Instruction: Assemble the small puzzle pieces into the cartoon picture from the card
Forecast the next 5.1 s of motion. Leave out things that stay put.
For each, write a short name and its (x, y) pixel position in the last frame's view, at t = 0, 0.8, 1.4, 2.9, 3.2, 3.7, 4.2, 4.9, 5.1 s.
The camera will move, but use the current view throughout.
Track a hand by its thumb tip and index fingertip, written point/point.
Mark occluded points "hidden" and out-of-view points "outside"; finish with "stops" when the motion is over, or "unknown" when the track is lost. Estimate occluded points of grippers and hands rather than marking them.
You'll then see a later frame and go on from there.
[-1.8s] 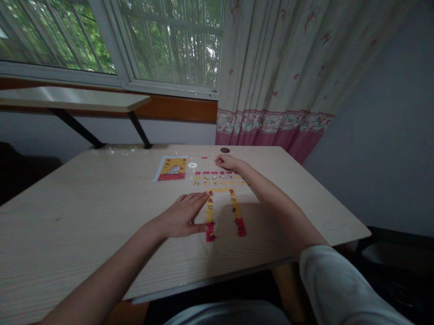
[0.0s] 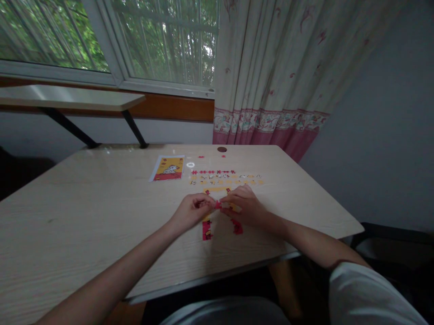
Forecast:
red puzzle edge piece: (218, 205) (215, 235) stops
red puzzle edge piece: (223, 156) (223, 156) (223, 156) (225, 157) (227, 157) (233, 182) (228, 205) (229, 229) (229, 233)
left hand: (215, 205)/(215, 209) (204, 235)/(207, 199) (205, 236)/(206, 199) (205, 220)/(208, 195) (205, 220)/(208, 195) (206, 209)/(209, 200) (224, 205)/(226, 206) (224, 228)/(225, 229) (225, 232)/(225, 233)
right hand: (221, 211)/(221, 205) (219, 241)/(219, 234) (217, 241)/(213, 237) (224, 158)/(223, 157) (226, 161)/(225, 160) (233, 183)/(233, 180) (230, 204)/(233, 203) (237, 224)/(234, 217) (237, 223)/(235, 219)

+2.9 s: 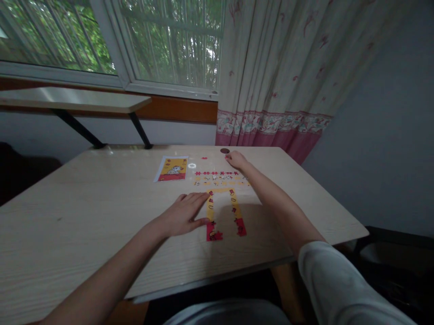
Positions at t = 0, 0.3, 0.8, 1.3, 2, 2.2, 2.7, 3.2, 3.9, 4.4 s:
red puzzle edge piece: (228, 158) (230, 159) (236, 184) (232, 206) (233, 230) (233, 234) stops
left hand: (209, 220)/(212, 195) (209, 220)/(212, 196) (209, 210)/(212, 201) (228, 206)/(229, 208) (227, 229)/(228, 230) (229, 233)/(228, 234) (227, 232)/(229, 229) (230, 235)/(235, 234) (214, 218)/(217, 203) (212, 221)/(215, 197)
right hand: (227, 159)/(226, 158) (228, 162)/(228, 162) (236, 184)/(236, 181) (234, 205)/(236, 204) (240, 225)/(238, 219) (241, 225)/(238, 220) (241, 225)/(238, 220) (241, 225)/(238, 220) (234, 196)/(233, 196) (209, 161)/(207, 160)

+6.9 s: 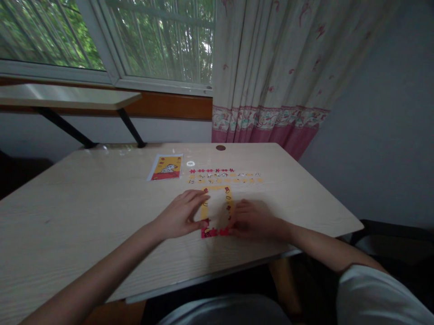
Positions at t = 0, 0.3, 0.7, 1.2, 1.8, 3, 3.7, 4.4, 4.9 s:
left hand: (208, 224)/(211, 198) (206, 233)/(210, 202) (205, 232)/(211, 203) (209, 239)/(218, 228) (210, 244)/(219, 233) (200, 217)/(203, 193) (203, 219)/(203, 192) (199, 221)/(204, 205) (201, 224)/(205, 212)
right hand: (230, 229)/(231, 229) (230, 236)/(229, 237) (228, 233)/(231, 232) (229, 232)/(230, 230) (231, 235)/(227, 232) (232, 217)/(223, 191) (233, 225)/(224, 191) (235, 219)/(227, 203) (234, 224)/(228, 209)

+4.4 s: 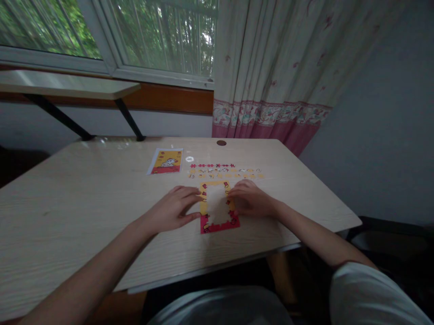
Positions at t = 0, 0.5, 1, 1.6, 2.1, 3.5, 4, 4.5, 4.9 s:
cartoon picture card: (165, 161) (165, 161) (165, 161) (166, 160) (166, 169) (167, 178) stops
left hand: (200, 215)/(204, 200) (201, 218)/(206, 207) (207, 224)/(208, 212) (174, 182)/(171, 170) (174, 196)/(170, 185) (173, 213)/(173, 190) (160, 192)/(152, 181) stops
right hand: (235, 214)/(228, 198) (235, 218)/(229, 203) (234, 223)/(232, 211) (234, 217)/(233, 212) (235, 212)/(234, 210) stops

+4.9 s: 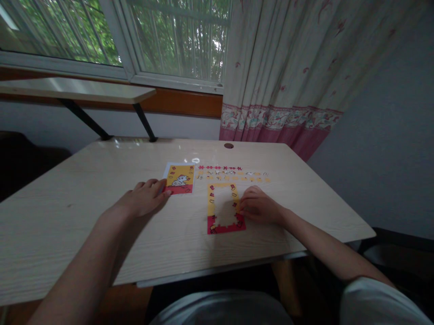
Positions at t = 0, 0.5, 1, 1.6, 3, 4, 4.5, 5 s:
yellow puzzle piece: hidden hidden hidden hidden (260, 172) (261, 177) (230, 193) (219, 190)
left hand: (169, 190)/(165, 181) (169, 191)/(165, 183) (168, 190)/(165, 182) (170, 188)/(167, 180) (210, 206)/(211, 197) (209, 206)/(212, 196) (219, 202)/(221, 206) unknown
right hand: (241, 215)/(241, 212) (241, 214)/(241, 212) (241, 214)/(241, 212) (242, 214)/(241, 212) (259, 169)/(258, 170) (262, 183)/(261, 181) (234, 192)/(230, 193) (222, 195)/(220, 189)

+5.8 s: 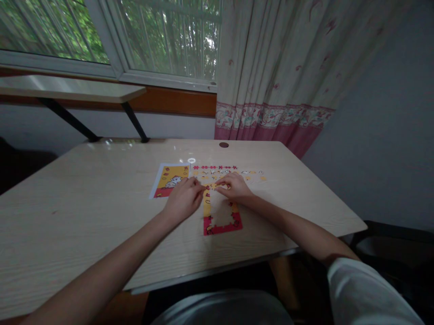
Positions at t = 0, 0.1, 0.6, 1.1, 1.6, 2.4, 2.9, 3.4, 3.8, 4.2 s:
yellow puzzle piece: (212, 187) (212, 188) (212, 190) (213, 191) (213, 191) (213, 189) (216, 180) (256, 175) (257, 173) hidden
right hand: (215, 189)/(216, 186) (215, 190)/(215, 186) (213, 192)/(212, 188) (214, 193)/(212, 190) (216, 192)/(211, 187) (212, 191)/(215, 189) (221, 178)/(222, 183) (259, 174)/(260, 179) (256, 179)/(256, 180) (249, 180)/(247, 178)

